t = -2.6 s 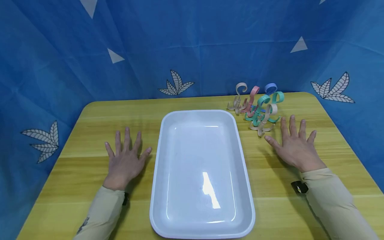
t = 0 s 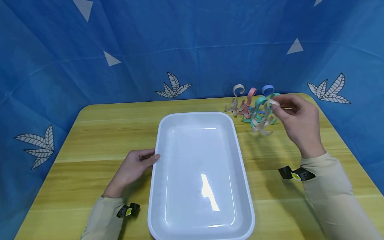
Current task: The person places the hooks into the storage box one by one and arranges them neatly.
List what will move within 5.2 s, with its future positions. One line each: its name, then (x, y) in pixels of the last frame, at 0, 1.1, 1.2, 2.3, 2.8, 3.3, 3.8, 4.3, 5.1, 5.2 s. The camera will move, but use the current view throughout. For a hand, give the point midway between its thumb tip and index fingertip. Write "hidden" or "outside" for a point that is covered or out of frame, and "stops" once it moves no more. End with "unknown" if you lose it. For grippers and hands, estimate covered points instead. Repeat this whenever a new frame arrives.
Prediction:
beige plastic four-prong hook: (265, 120) (257, 115) (256, 115) (235, 116) (224, 122) (213, 127) (204, 126) (192, 127) (180, 131) (180, 132)
right hand: (274, 101) (267, 98) (265, 97) (242, 99) (227, 105) (214, 111) (204, 112) (191, 114) (177, 118) (176, 119)

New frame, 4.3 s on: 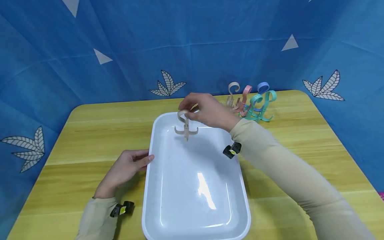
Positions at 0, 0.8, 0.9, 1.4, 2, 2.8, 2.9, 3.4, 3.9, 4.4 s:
beige plastic four-prong hook: (186, 126) (175, 131) stops
right hand: (184, 113) (170, 117) (170, 118) (174, 116) (197, 111) (231, 104) (235, 103) (258, 97) (276, 85) (276, 88)

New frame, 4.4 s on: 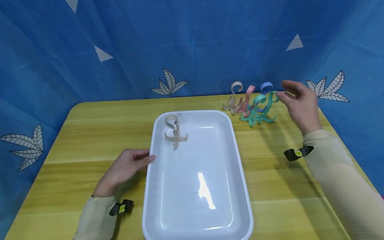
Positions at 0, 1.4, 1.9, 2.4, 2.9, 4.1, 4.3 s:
green plastic four-prong hook: (269, 107) (277, 102) (281, 100) (283, 102) (278, 113) (256, 117) (253, 116)
right hand: (280, 88) (286, 86) (294, 84) (298, 84) (288, 95) (266, 100) (264, 99)

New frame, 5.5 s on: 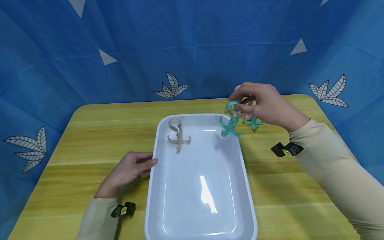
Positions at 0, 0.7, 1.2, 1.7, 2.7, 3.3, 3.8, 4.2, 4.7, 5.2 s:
green plastic four-prong hook: (231, 121) (220, 124) (217, 128) (217, 131) stops
right hand: (234, 105) (222, 110) (219, 114) (218, 117) (219, 117) (238, 108) (255, 104) (261, 101) stops

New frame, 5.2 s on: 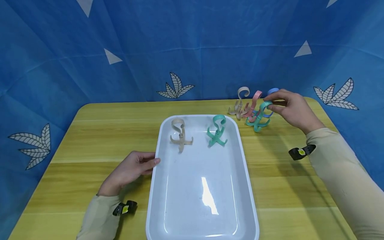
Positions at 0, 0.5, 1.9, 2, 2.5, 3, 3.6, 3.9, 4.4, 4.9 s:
green plastic four-prong hook: (260, 117) (261, 117) (263, 125) (263, 125) (260, 126) (255, 134) (237, 146) (231, 147) (216, 147) (209, 148)
right hand: (267, 103) (269, 103) (272, 106) (272, 107) (272, 108) (264, 116) (244, 129) (233, 132) (218, 133) (208, 136)

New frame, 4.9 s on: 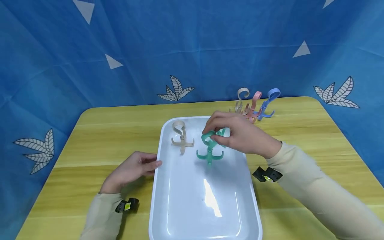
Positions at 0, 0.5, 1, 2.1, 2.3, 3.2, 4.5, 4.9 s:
green plastic four-prong hook: (209, 149) (199, 155) (190, 160) (181, 163) stops
right hand: (208, 137) (195, 145) (185, 150) (179, 147) (189, 141) (244, 108) (274, 87) (275, 88)

